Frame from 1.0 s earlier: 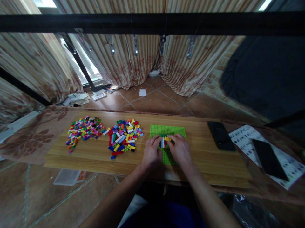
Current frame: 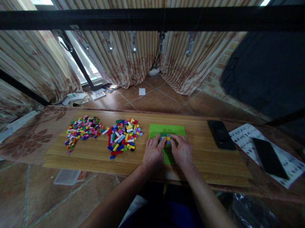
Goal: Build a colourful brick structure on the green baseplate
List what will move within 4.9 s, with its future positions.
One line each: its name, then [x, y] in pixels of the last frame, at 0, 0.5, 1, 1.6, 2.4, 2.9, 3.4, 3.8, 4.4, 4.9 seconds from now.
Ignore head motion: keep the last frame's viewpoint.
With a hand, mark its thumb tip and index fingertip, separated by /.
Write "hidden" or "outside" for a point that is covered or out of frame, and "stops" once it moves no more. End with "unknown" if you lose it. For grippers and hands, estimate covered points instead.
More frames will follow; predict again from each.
blue brick: hidden hidden hidden hidden hidden hidden hidden hidden [118, 148] [161, 160]
left hand: [160, 151]/[166, 139] [161, 151]/[166, 139] [160, 151]/[165, 139] [160, 151]/[164, 138] [159, 150]/[164, 138] [162, 151]/[164, 138] [162, 153]/[164, 140] [130, 157]/[131, 144] [120, 151]/[121, 147] [158, 160]/[161, 161]
right hand: [172, 140]/[169, 137] [173, 145]/[168, 138] [173, 146]/[167, 138] [171, 145]/[169, 139] [171, 144]/[170, 139] [171, 145]/[170, 139] [171, 145]/[170, 139] [171, 145]/[170, 140] [172, 145]/[170, 139] [169, 161]/[166, 151]

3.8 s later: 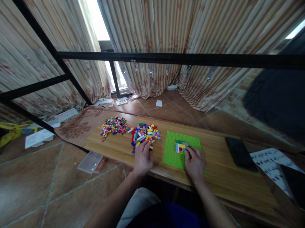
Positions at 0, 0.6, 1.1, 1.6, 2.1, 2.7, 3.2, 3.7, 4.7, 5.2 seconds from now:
blue brick: hidden [141, 144] [177, 161] [191, 153] [190, 146] [184, 147] [184, 147] [182, 148] [181, 150] [181, 150]
left hand: [150, 153]/[152, 142] [142, 147]/[142, 144] [175, 160]/[177, 163] [176, 155]/[179, 153] [174, 154]/[178, 148] [175, 156]/[180, 148] [175, 157]/[181, 147] [176, 157]/[180, 147] [174, 158]/[177, 148] [170, 160]/[173, 151]
right hand: [186, 152]/[186, 147] [188, 151]/[186, 147] [184, 163]/[182, 154] [189, 155]/[189, 151] [193, 148]/[192, 146] [188, 150]/[183, 147] [191, 153]/[186, 147] [189, 154]/[183, 148] [197, 155]/[190, 146] [189, 152]/[187, 147]

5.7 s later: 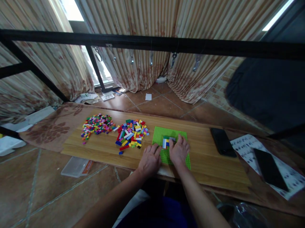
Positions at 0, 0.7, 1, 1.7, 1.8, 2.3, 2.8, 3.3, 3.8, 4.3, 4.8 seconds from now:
yellow brick: hidden hidden hidden hidden hidden hidden hidden hidden [127, 142] [142, 149] [161, 158]
left hand: [160, 156]/[162, 148] [126, 157]/[127, 148] [116, 149]/[115, 142] [121, 146]/[121, 141] [122, 146]/[123, 141] [123, 144]/[124, 141] [124, 143]/[126, 139] [125, 141]/[127, 142] [127, 143]/[126, 141] [129, 141]/[131, 141] [160, 156]/[158, 160]
right hand: [171, 140]/[179, 135] [175, 141]/[182, 136] [182, 151]/[187, 144] [183, 155]/[185, 150] [183, 155]/[184, 150] [182, 155]/[183, 150] [182, 155]/[182, 152] [182, 155]/[182, 152] [182, 155]/[182, 151] [182, 155]/[181, 151] [179, 159]/[178, 152]

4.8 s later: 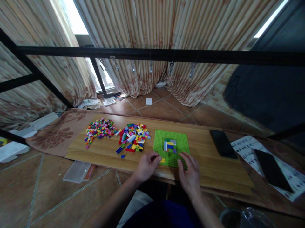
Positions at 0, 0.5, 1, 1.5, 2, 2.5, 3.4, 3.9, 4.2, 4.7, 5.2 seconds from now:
yellow brick: [163, 160] [159, 167] [151, 159] [172, 153] [170, 150] stops
left hand: [161, 158]/[160, 162] [158, 162]/[158, 168] [125, 155]/[127, 154] [139, 160]/[141, 157] [162, 159]/[166, 150] [164, 159]/[168, 150] [165, 160]/[168, 150] [166, 159]/[168, 150] [165, 159]/[168, 149] [179, 162]/[173, 145] [180, 163]/[173, 145]
right hand: [180, 162]/[179, 154] [160, 171]/[158, 164] [152, 163]/[151, 158] [174, 156]/[173, 153] [173, 152]/[170, 149] [172, 152]/[169, 149] [174, 149]/[178, 144] [173, 147]/[177, 143] [179, 147]/[181, 144] [190, 151]/[187, 149] [189, 152]/[188, 150]

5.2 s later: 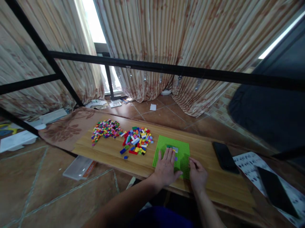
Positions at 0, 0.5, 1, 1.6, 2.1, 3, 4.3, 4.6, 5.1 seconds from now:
small orange brick: hidden hidden hidden hidden hidden hidden [173, 160] [179, 160] [177, 152]
left hand: [181, 171]/[175, 152] [148, 167]/[148, 153] [122, 154]/[121, 147] [129, 151]/[132, 146] [130, 148]/[132, 143] [135, 134]/[134, 129] [173, 164]/[175, 156] [169, 162]/[173, 153] [168, 159]/[171, 150]
right hand: [191, 160]/[189, 158] [191, 162]/[191, 159] [191, 162]/[190, 160] [190, 162]/[189, 160] [190, 163]/[189, 161] [190, 163]/[188, 161] [175, 165]/[173, 158] [179, 163]/[178, 158] [178, 155]/[176, 149]

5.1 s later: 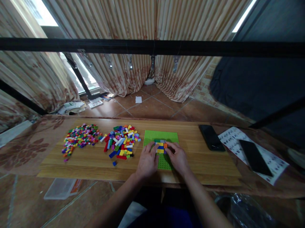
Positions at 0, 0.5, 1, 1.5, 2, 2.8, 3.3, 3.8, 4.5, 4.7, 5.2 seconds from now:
left hand: [157, 155]/[159, 145] [158, 158]/[160, 146] [159, 159]/[161, 147] [162, 160]/[166, 146] [162, 160]/[165, 147] [165, 159]/[163, 146] [167, 159]/[165, 146] [156, 167]/[153, 152] [158, 169]/[155, 153] [153, 166]/[152, 152] [127, 132]/[132, 127]
right hand: [166, 148]/[164, 143] [167, 147]/[166, 142] [165, 147]/[165, 143] [167, 143]/[167, 141] [165, 143]/[166, 141] [172, 139]/[172, 141] [174, 139]/[174, 139] [174, 161]/[179, 151] [173, 159]/[176, 150] stops

